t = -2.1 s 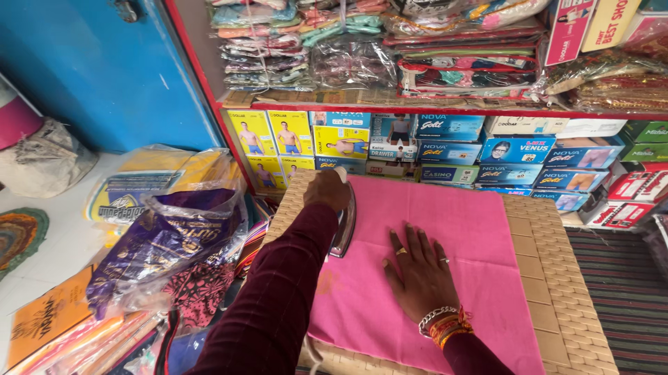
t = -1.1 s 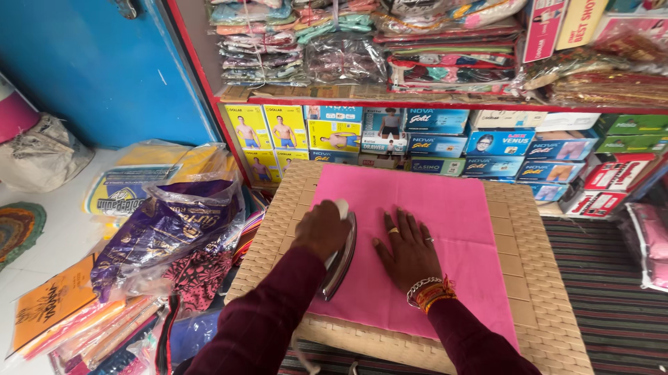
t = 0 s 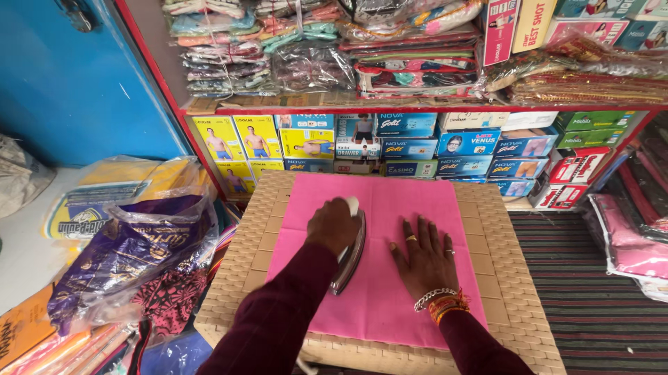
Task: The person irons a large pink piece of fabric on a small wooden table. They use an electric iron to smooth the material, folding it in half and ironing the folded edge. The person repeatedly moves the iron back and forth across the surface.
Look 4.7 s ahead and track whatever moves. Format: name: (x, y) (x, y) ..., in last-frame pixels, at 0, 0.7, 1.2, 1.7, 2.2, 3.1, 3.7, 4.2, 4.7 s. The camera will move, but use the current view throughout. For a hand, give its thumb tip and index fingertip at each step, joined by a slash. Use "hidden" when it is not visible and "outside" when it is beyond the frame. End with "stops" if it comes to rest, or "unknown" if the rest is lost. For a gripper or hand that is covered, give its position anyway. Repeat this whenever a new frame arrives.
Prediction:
electric iron with white handle: (348, 246) (362, 247) (364, 247) (370, 216) (368, 253) (384, 224) (394, 229) (408, 218) (421, 221)
left hand: (360, 215)/(345, 214) (376, 215)/(361, 214) (375, 215)/(358, 211) (378, 189)/(367, 187) (381, 223)/(363, 219) (397, 197)/(381, 193) (406, 201)/(392, 195) (418, 194)/(407, 189) (436, 194)/(421, 190)
right hand: (393, 245)/(409, 217) (396, 242)/(412, 215) (399, 242)/(415, 216) (403, 240)/(419, 216) (405, 241)/(423, 216) (420, 238)/(440, 213) (424, 236)/(443, 214) (431, 239)/(445, 215) (438, 238)/(452, 216)

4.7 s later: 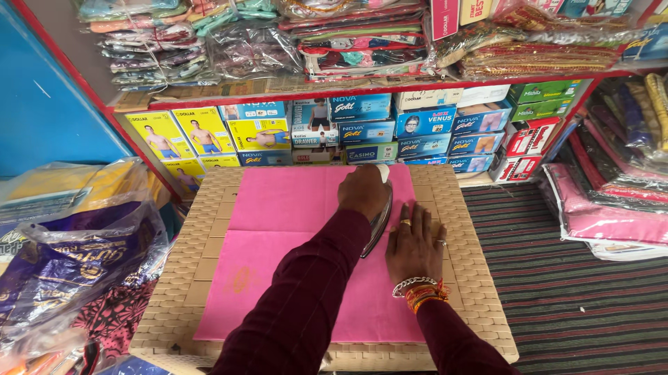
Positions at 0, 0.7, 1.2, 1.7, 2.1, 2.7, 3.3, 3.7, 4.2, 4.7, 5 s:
electric iron with white handle: (378, 211) (370, 229) (326, 273) (221, 279) (180, 252) (158, 244) (151, 247) (156, 242) (143, 233) (131, 231) (137, 235)
pink fabric: (322, 245) (322, 245) (322, 245) (322, 245) (322, 245) (322, 245) (322, 245) (321, 248) (322, 253) (322, 244) (306, 248)
left hand: (390, 183)/(375, 179) (380, 197)/(363, 194) (343, 239)/(327, 232) (227, 233)/(209, 240) (169, 215)/(160, 228) (147, 213)/(139, 221) (141, 211)/(135, 227) (144, 209)/(136, 224) (126, 202)/(121, 218) (117, 202)/(109, 210) (127, 202)/(114, 210)
right hand: (395, 228)/(408, 204) (398, 229)/(411, 210) (400, 229)/(412, 207) (381, 229)/(398, 202) (310, 262)/(318, 231) (293, 261)/(301, 222) (239, 326)/(244, 278) (230, 340)/(232, 317) (237, 308)/(223, 287) (233, 301)/(229, 284) (217, 309)/(213, 288)

